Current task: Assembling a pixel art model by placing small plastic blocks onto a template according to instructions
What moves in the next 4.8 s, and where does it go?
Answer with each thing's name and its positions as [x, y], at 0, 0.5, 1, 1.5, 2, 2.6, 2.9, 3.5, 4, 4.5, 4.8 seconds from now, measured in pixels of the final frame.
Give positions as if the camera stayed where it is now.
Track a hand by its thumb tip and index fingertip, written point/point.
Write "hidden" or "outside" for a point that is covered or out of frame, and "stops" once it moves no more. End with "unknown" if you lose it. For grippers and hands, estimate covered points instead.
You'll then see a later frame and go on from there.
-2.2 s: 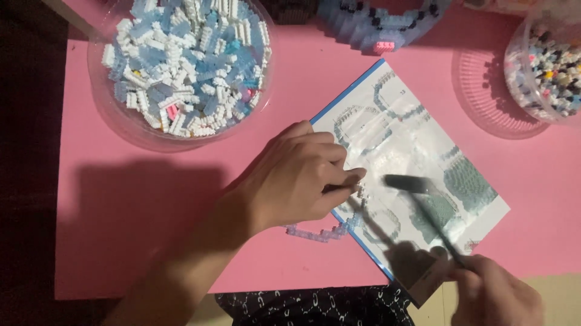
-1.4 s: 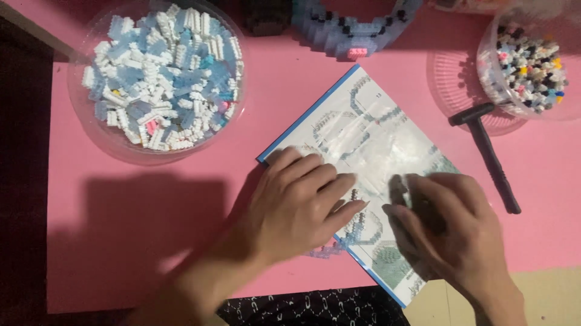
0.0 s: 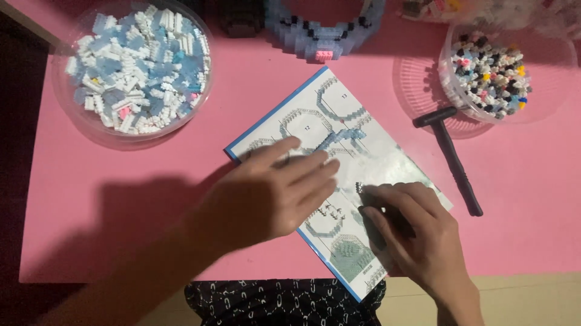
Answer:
small black hammer: [451, 157] [451, 157] [451, 157] [451, 157] [451, 157] [451, 157] [451, 157] [451, 157] [451, 157] [451, 157] [506, 193]
tiny white block: [360, 188] [342, 196] [320, 197] [316, 198] stops
left hand: [318, 182]/[329, 174] [314, 168]/[337, 134] [312, 183]/[331, 129] [307, 185]/[327, 133] [309, 184]/[326, 133] [310, 185]/[326, 134] [309, 184]/[325, 134] [311, 187]/[327, 133] [311, 185]/[328, 133] [309, 185]/[333, 133] [309, 172]/[333, 132]
right hand: [372, 212]/[370, 193] [346, 207]/[345, 191] [323, 209]/[322, 191] [321, 208]/[319, 192] [317, 202]/[315, 191] [319, 201]/[317, 191] [316, 202]/[317, 191] [317, 202]/[318, 193] [326, 206]/[315, 188] [466, 185]/[481, 177] [516, 228]/[533, 226]

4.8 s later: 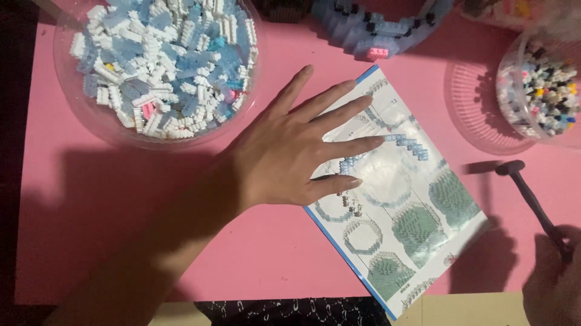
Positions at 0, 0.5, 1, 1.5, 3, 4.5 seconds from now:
small black hammer: [536, 207] [406, 243] [428, 235] [497, 179] stops
curved blue and white block assembly: [352, 158] [352, 158] [352, 158] [351, 159] [374, 243] [371, 244]
left hand: [357, 184]/[384, 140] [358, 183]/[383, 140] [357, 179]/[381, 138] [343, 183]/[364, 146] [350, 242]/[349, 250] [347, 235]/[353, 246]
right hand: [532, 238]/[548, 237] [435, 266]/[439, 262] [456, 258]/[453, 248] [497, 193]/[505, 198] [442, 251]/[435, 237] [415, 205]/[394, 191]

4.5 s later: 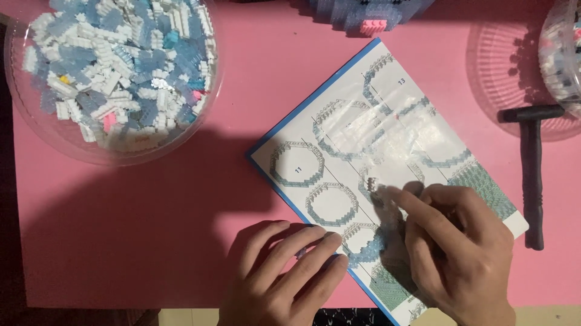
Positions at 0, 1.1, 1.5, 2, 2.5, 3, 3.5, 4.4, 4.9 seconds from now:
curved blue and white block assembly: [365, 254] [365, 254] [365, 254] [365, 254] [365, 254] [365, 254] [377, 249] [373, 255] [355, 264]
tiny white block: hidden hidden hidden hidden hidden hidden [444, 238] [424, 203] hidden
left hand: [332, 251]/[340, 262] [339, 249]/[344, 245] [350, 263]/[346, 196] [360, 258]/[347, 197] [365, 265]/[344, 202] [358, 281]/[341, 238] [379, 263]/[357, 257] [360, 267]/[364, 273] [357, 291]/[346, 282]
right hand: [423, 208]/[396, 193] [379, 210]/[379, 186] [382, 211]/[378, 185] outside outside outside [435, 240]/[439, 240] [432, 208]/[428, 200] [433, 212]/[426, 201]

